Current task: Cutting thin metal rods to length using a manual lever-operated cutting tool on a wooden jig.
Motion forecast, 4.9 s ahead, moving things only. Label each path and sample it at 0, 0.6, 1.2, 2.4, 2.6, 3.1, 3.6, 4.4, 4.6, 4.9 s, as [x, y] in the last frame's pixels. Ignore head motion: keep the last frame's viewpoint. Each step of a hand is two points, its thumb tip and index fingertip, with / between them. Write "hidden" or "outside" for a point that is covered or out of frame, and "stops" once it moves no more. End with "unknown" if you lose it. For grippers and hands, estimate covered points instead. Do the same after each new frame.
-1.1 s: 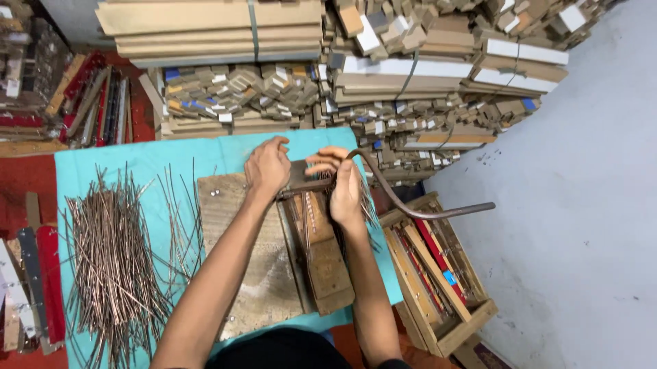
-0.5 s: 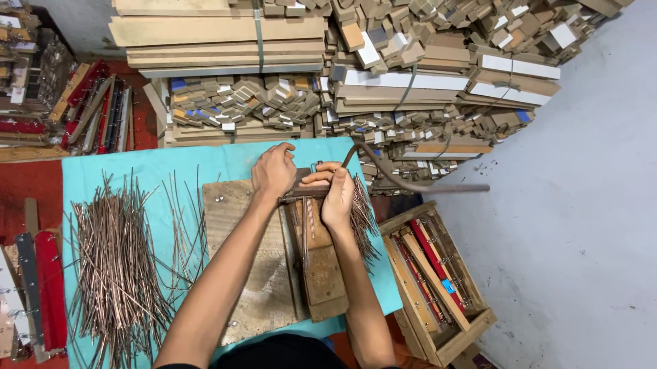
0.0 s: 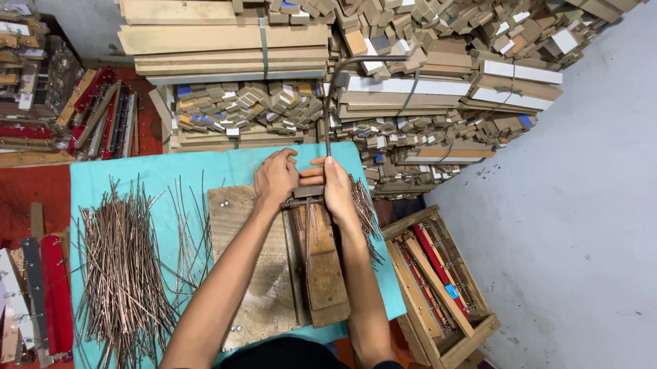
bent metal lever handle: [333, 82] [307, 136] stops
thin copper rod piece: [308, 230] [308, 230] [309, 225] [383, 155] [375, 180] [359, 189] hidden hidden hidden hidden
right hand: [331, 159]/[310, 164] [315, 175]/[318, 190] [314, 195]/[302, 183] [395, 135]/[403, 135] [371, 178]/[375, 168] [356, 186]/[365, 176] [375, 190]/[377, 187] [303, 223]/[311, 202] [289, 232]/[297, 208] [288, 233]/[298, 210]

